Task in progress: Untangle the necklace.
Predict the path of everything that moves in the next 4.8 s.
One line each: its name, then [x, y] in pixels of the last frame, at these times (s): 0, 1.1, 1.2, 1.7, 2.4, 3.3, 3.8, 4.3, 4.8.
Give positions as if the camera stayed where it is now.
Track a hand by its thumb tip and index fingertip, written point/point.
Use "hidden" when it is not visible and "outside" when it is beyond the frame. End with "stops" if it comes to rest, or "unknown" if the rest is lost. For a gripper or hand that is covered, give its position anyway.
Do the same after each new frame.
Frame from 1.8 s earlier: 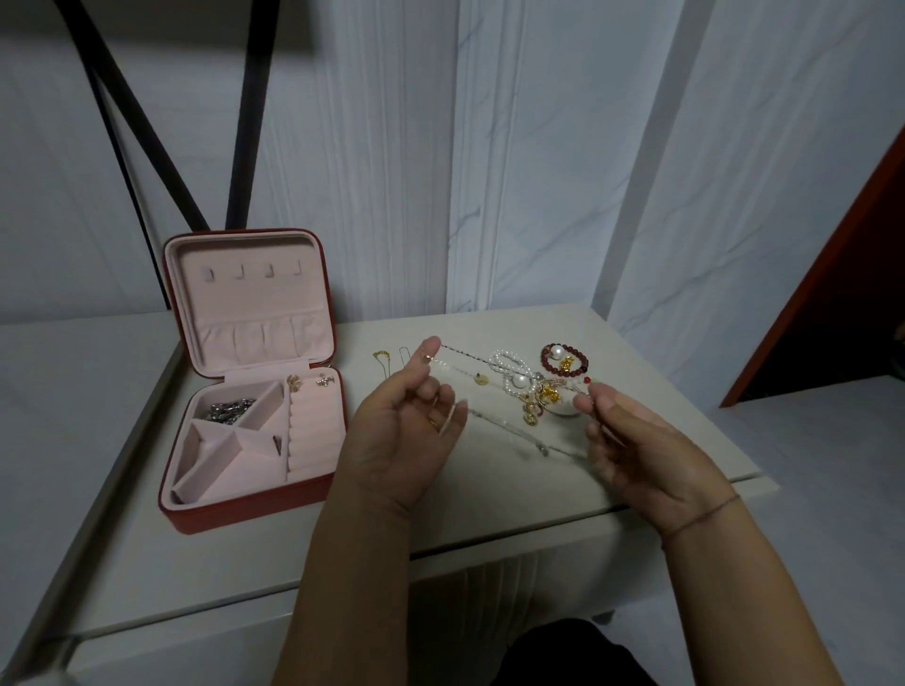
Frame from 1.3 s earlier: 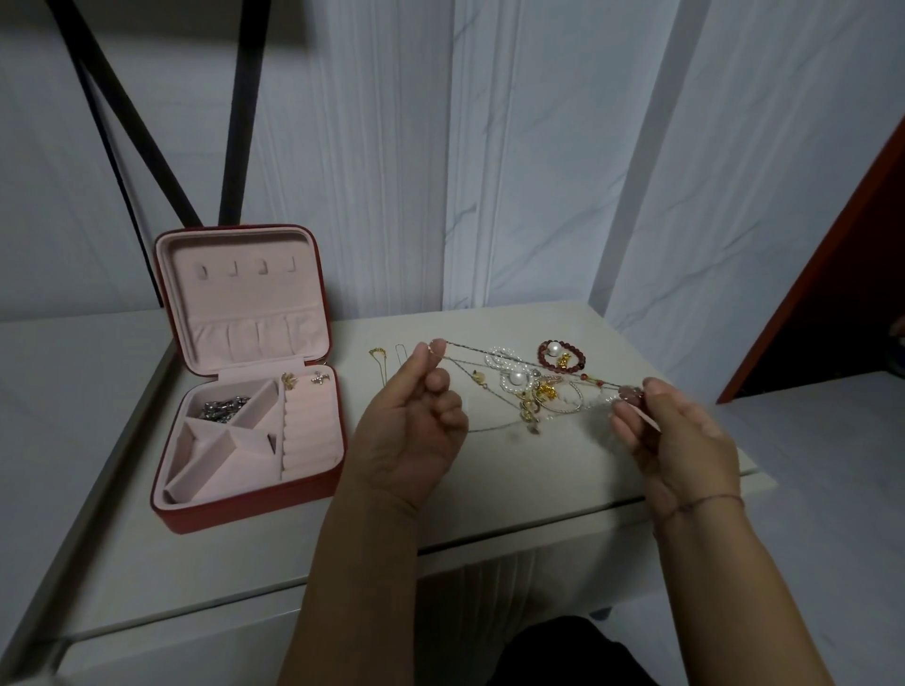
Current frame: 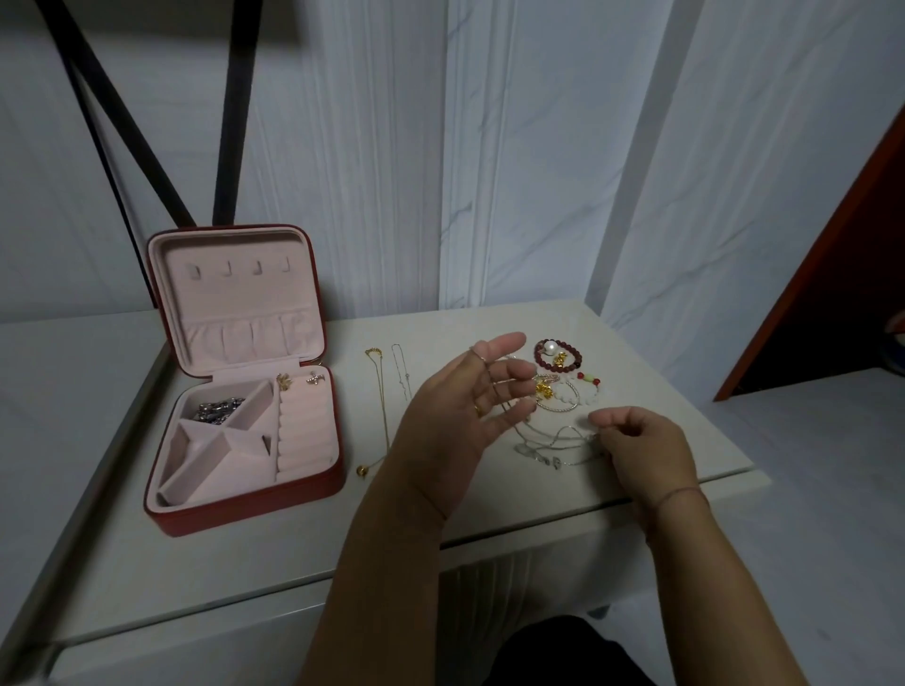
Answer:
thin chain necklace with rose-gold pendant: [520, 429] [522, 425] [522, 428] [559, 420] [535, 440] [524, 440] [534, 443] [532, 438] [530, 430]
silver chain with charms: [549, 455] [525, 469] [522, 468] [493, 496] [500, 488] stops
left hand: [483, 347]/[525, 343] [503, 387]/[524, 388] [504, 384]/[522, 382] [504, 453]/[517, 431] [505, 408]/[516, 409] [525, 414]/[523, 391] [530, 426]/[522, 389] [531, 422]/[525, 386] [523, 417]/[514, 382]
right hand: [604, 425]/[587, 414] [523, 421]/[517, 436] [530, 414]/[516, 430] [634, 365]/[634, 365] [588, 415]/[582, 436] [530, 425]/[527, 436] [539, 420]/[531, 429] [552, 408]/[547, 439] [530, 429]/[528, 413]

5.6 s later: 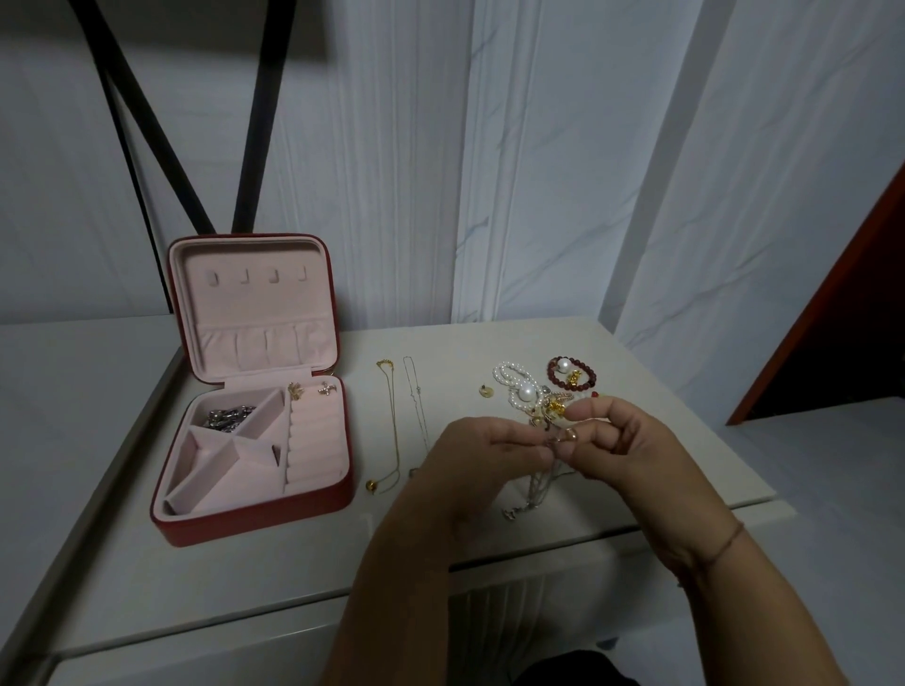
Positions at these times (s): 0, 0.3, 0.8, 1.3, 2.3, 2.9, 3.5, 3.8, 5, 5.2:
thin chain necklace with rose-gold pendant: [556, 450] [555, 456] [517, 450] [518, 439] [539, 430] [540, 429] [549, 427] [556, 428] [525, 434] [522, 438]
silver chain with charms: [523, 505] [523, 504] [528, 490] [538, 464] [524, 464] [525, 468] [526, 475] [530, 487] stops
left hand: [550, 453]/[557, 433] [551, 444]/[553, 435] [512, 419]/[521, 435] [502, 414]/[523, 442] [536, 413]/[545, 413] [521, 406]/[532, 402] [536, 413]/[549, 421] [555, 413]/[571, 418] [512, 394]/[529, 403] [514, 399]/[531, 410]
right hand: [558, 448]/[558, 417] [563, 443]/[563, 419] [577, 430]/[569, 415] [616, 405]/[625, 392] [549, 430]/[546, 417] [555, 418]/[554, 431] [583, 400]/[565, 407] [582, 405]/[565, 412] [546, 447]/[561, 473] [539, 451]/[529, 459]

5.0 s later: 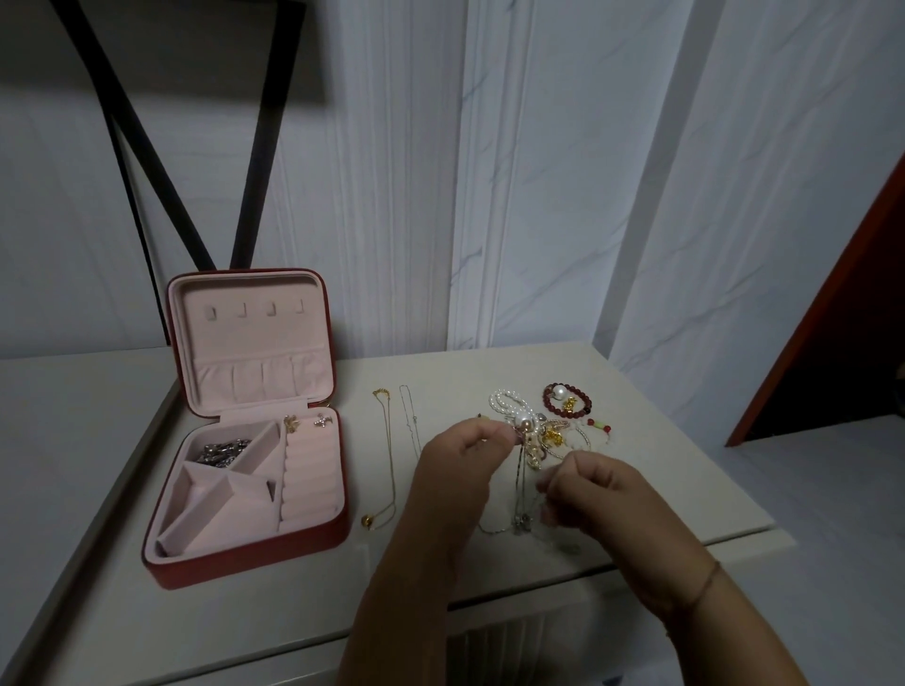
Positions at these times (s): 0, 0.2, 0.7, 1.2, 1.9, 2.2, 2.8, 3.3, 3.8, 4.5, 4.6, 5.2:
thin chain necklace with rose-gold pendant: [520, 467] [518, 470] [535, 462] [551, 475] [511, 489] [494, 467] [527, 448] [557, 510] [578, 512] [480, 508] [479, 507] [592, 510]
silver chain with charms: [522, 522] [521, 521] [522, 524] [540, 530] [565, 535] [568, 496] [638, 480] [627, 517] [598, 512] [595, 524] [594, 525] [591, 536]
left hand: [507, 425]/[524, 434] [509, 430]/[527, 441] [519, 432]/[541, 442] [547, 440]/[563, 466] [492, 408]/[498, 415] [421, 397]/[432, 407] [412, 404]/[415, 407] [491, 449]/[488, 466] [566, 487]/[560, 470] [617, 498]/[600, 505] [618, 492]/[604, 506] [582, 490]/[585, 487]
right hand: [542, 480]/[557, 507] [535, 484]/[525, 493] [544, 456]/[532, 453] [568, 440]/[552, 444] [598, 424]/[589, 442] [673, 416]/[666, 422] [707, 432]/[685, 433] [659, 456]/[654, 472] [597, 511]/[610, 514] [611, 494]/[602, 502] [612, 489]/[602, 498] [614, 468]/[608, 474]

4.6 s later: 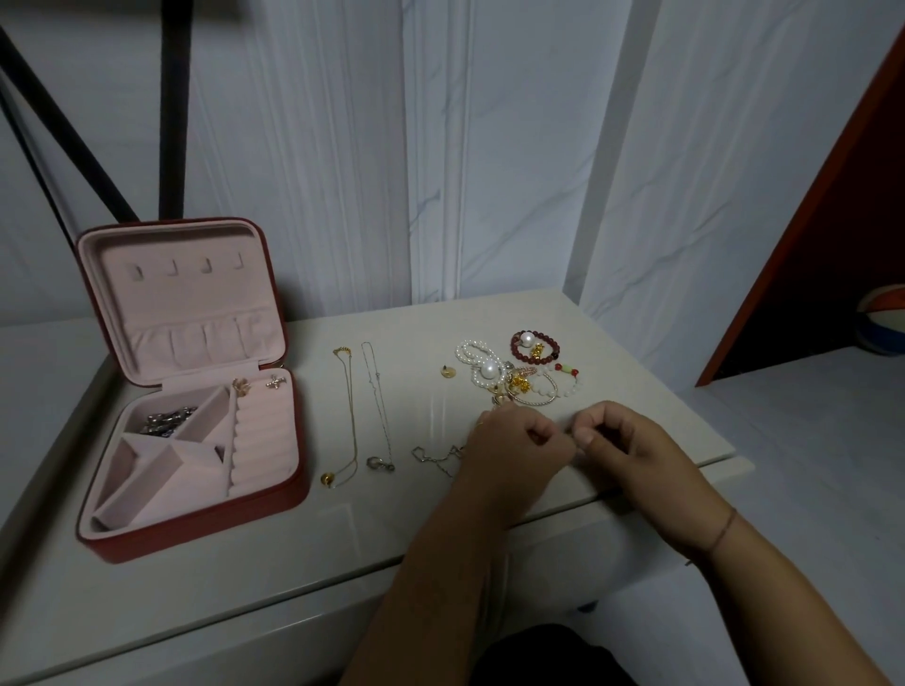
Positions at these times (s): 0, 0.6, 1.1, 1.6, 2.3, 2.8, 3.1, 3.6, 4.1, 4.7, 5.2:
thin chain necklace with rose-gold pendant: [443, 457] [554, 451] [565, 451] [569, 422] [550, 461] [534, 453] [535, 472] [538, 458] [529, 430] [537, 432] [533, 414]
silver chain with charms: [558, 466] [554, 477] [567, 468] [568, 467] [569, 466] [552, 469] [543, 471] [527, 474] [516, 458] [508, 459] [511, 439]
left hand: [581, 432]/[567, 446] [545, 432]/[547, 429] [542, 440]/[558, 418] [587, 453]/[578, 452] [535, 389]/[559, 438] [540, 396]/[543, 436] [557, 433]/[541, 442] [531, 386]/[544, 421] [471, 365]/[479, 391] [501, 378]/[515, 369] [476, 356]/[499, 348]
right hand: [576, 429]/[566, 439] [576, 408]/[570, 415] [582, 400]/[573, 390] [587, 387]/[577, 374] [580, 412]/[573, 407] [553, 449]/[555, 446] [569, 428]/[571, 436] [570, 405]/[572, 411] [644, 381]/[636, 387] [676, 345]/[642, 367] [592, 261]/[550, 298]

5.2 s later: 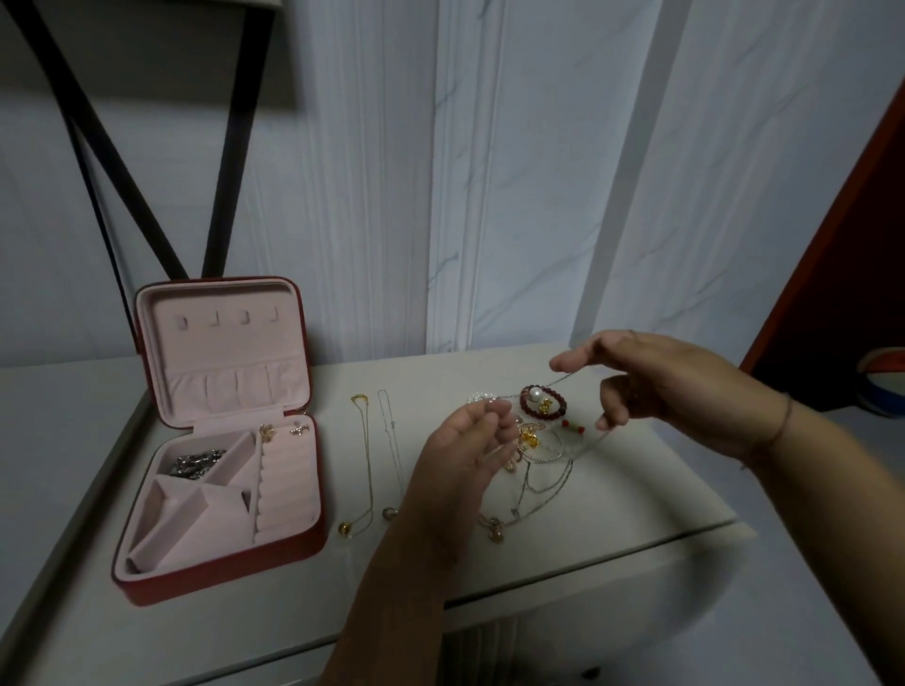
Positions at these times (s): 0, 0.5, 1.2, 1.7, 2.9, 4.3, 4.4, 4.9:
thin chain necklace with rose-gold pendant: [544, 474] [534, 459] [557, 434] [516, 426] [549, 441] [510, 513] [510, 511] [503, 504]
silver chain with charms: [523, 498] [520, 503] [502, 508] [489, 512] [562, 451] [514, 513] [507, 521] [500, 524]
left hand: [491, 415]/[513, 408] [505, 442]/[526, 436] [541, 485]/[548, 476] [476, 446]/[497, 440] [501, 480]/[488, 442] [507, 516]/[497, 508] [504, 513]/[495, 506] [491, 498]/[499, 492]
right hand: [601, 336]/[562, 365] [568, 297]/[518, 343] [579, 279]/[528, 327] [663, 280]/[596, 318] [662, 258]/[602, 293] [530, 496]/[537, 499] [525, 495]/[533, 500] [514, 494]/[511, 500]

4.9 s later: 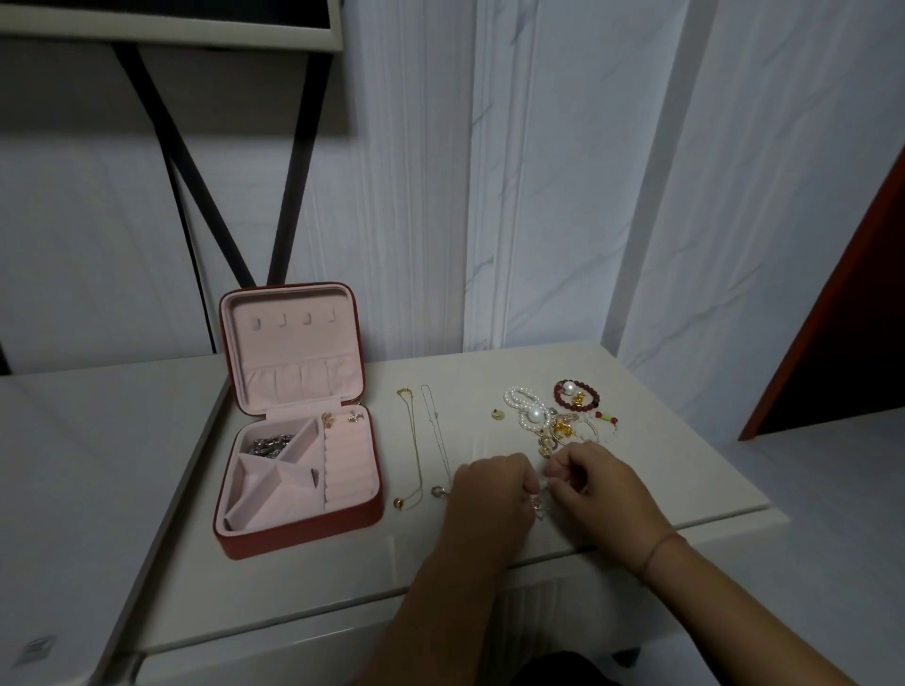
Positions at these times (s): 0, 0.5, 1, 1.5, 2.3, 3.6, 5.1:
thin chain necklace with rose-gold pendant: [540, 485] [525, 454] [514, 409] [522, 410] [492, 425] [460, 439] [457, 425]
silver chain with charms: [537, 505] [537, 501] [565, 493] [565, 493] [565, 493] [565, 493] [567, 486]
left hand: [529, 479]/[536, 475] [522, 449]/[526, 445] [471, 418]/[467, 418] [474, 457]/[480, 439] [487, 468]/[485, 474] [496, 516]/[506, 519] [562, 467]/[552, 464]
right hand: [550, 477]/[548, 480] [527, 467]/[515, 452] [554, 374]/[571, 402] [586, 332]/[581, 330] [502, 346]/[501, 351] [461, 387]/[440, 380] [580, 456]/[587, 464]

